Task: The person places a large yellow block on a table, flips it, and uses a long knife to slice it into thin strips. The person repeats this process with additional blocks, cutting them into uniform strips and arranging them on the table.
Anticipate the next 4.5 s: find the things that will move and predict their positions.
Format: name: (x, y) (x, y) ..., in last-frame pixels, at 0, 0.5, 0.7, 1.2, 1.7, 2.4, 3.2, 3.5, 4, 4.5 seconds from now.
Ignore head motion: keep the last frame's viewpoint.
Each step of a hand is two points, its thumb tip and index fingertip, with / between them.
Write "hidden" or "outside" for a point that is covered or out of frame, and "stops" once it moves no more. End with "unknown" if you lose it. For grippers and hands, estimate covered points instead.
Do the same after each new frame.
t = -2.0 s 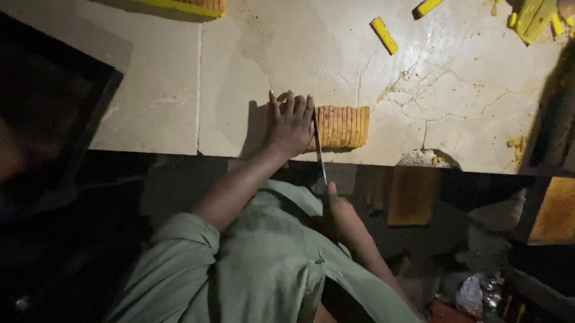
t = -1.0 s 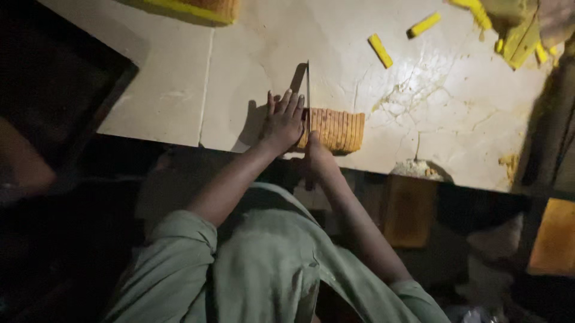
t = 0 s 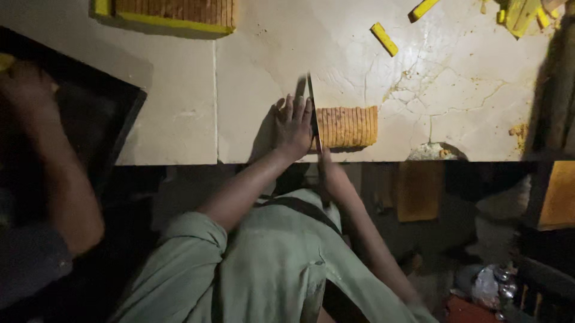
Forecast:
long knife with black handle: (316, 126) (312, 114) (314, 141) (303, 109) (305, 124) (300, 116) (290, 107) (300, 160) (290, 119) (291, 114)
left hand: (307, 125)/(306, 101) (306, 125)/(303, 103) (306, 125)/(302, 99) (300, 123)/(299, 101) (298, 124)/(296, 100) (294, 120)/(290, 96) (288, 123)/(287, 97) (290, 123)/(284, 93) (283, 122)/(281, 97) (286, 124)/(275, 96)
right hand: (314, 182)/(323, 159) (309, 156)/(318, 131) (313, 189)/(321, 157) (304, 163)/(313, 138) (303, 171)/(311, 146) (293, 159)/(302, 139) (280, 157)/(295, 134) (298, 206)/(306, 173) (288, 167)/(293, 155) (283, 164)/(296, 144)

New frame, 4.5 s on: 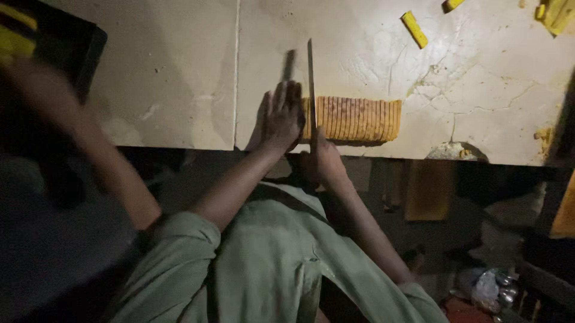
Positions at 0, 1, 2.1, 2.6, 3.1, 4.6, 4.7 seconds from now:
long knife with black handle: (313, 103) (302, 114) (402, 85) (323, 38) outside outside outside
yellow cake block with brown crust: (350, 119) (348, 118) (356, 120) (271, 70) outside stops
left hand: (307, 112)/(297, 83) (296, 113)/(290, 88) (352, 124)/(345, 93) (249, 93)/(214, 56) outside (366, 61)/(352, 39) (365, 59)/(352, 36)
right hand: (301, 154)/(316, 135) (288, 167)/(301, 147) (411, 133)/(413, 125) (321, 81)/(327, 71) outside outside outside

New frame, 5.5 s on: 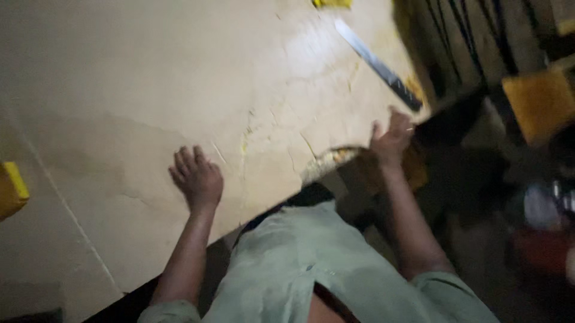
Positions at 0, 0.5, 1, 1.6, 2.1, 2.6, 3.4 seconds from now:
metal baking tray with cake: hidden hidden hidden hidden hidden (259, 180) (224, 158)
left hand: (211, 164)/(193, 147) (292, 167)/(279, 142) (290, 161)/(279, 138) (290, 165)/(279, 141) (323, 239)/(326, 199) (175, 195)/(171, 175) (182, 201)/(148, 198)
right hand: (372, 126)/(387, 110) (347, 227)/(352, 217) (353, 172)/(360, 172) (396, 175)/(401, 178) unknown

